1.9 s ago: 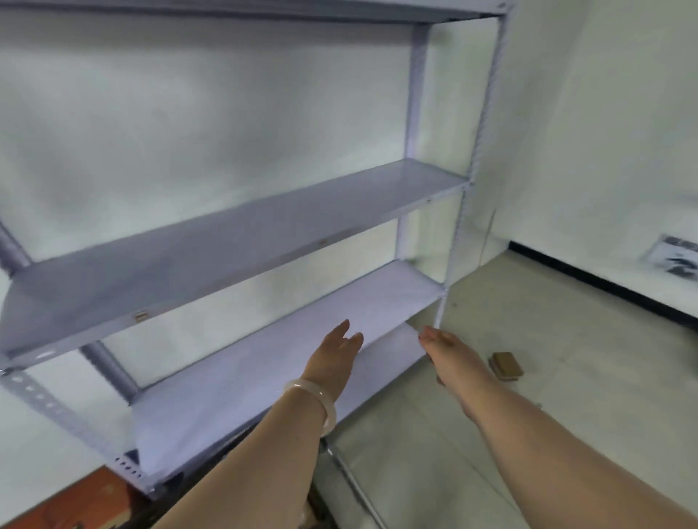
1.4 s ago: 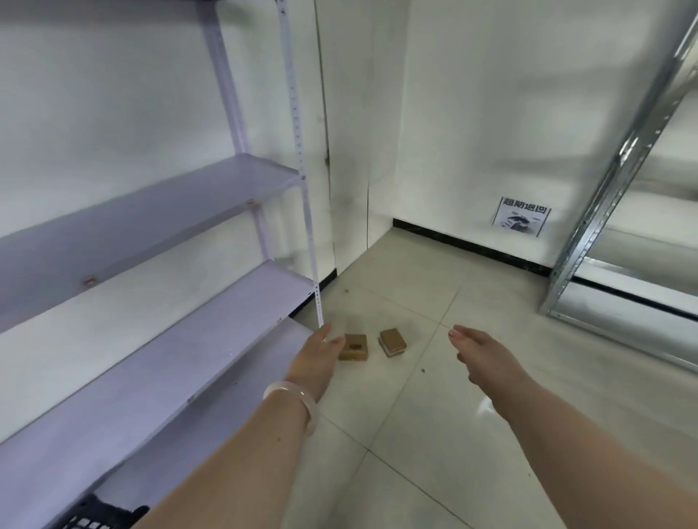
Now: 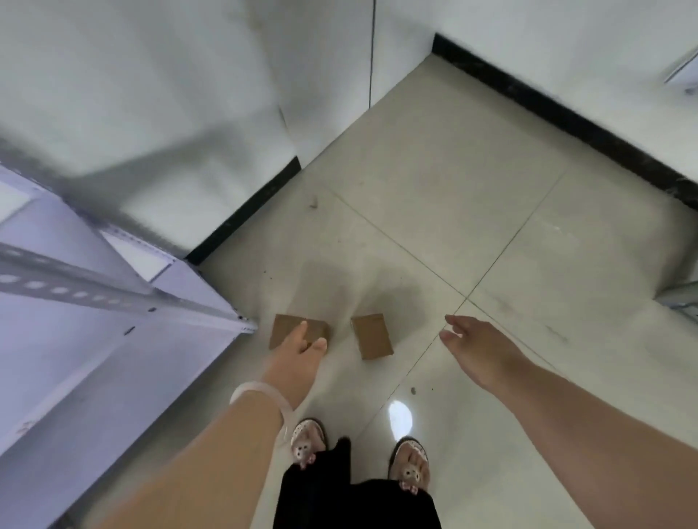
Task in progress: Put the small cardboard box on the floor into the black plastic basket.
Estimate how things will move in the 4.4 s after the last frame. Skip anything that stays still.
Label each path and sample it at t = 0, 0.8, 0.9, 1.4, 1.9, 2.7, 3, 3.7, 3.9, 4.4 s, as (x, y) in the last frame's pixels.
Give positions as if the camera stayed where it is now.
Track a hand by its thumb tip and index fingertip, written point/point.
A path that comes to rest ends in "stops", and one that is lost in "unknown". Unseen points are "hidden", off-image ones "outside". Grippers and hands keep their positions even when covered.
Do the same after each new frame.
small cardboard box with bold handwriting 5686: (372, 336) (370, 336) (371, 321) (377, 211) hidden hidden hidden hidden outside outside
left hand: (322, 339)/(308, 321) (350, 322)/(359, 330) (344, 311)/(358, 318) (304, 199)/(353, 184) unknown
right hand: (442, 325)/(444, 312) (393, 315)/(378, 322) (401, 305)/(386, 315) (497, 156)/(425, 174) unknown

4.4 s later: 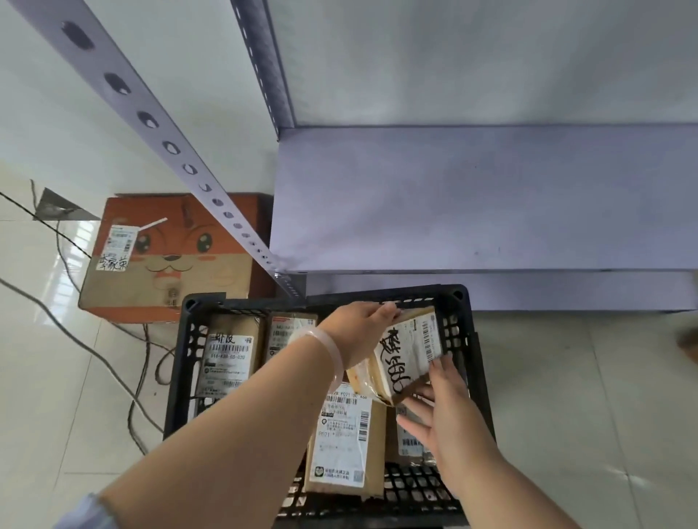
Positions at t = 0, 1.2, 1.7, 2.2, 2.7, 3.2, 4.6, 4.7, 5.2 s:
small cardboard box with bold handwriting 5686: (399, 354) (364, 332) (360, 334) (366, 332) stops
small cardboard box with printed barcode and white label: (690, 345) (690, 345) (690, 345) (690, 345) (690, 345) (690, 345) (690, 345) outside outside
left hand: (395, 302)/(398, 318) (350, 325)/(356, 299) (331, 310)/(335, 294) (482, 289)/(451, 248) unknown
right hand: (426, 359)/(426, 344) (388, 342)/(386, 351) (418, 330)/(416, 329) outside/(679, 245) unknown

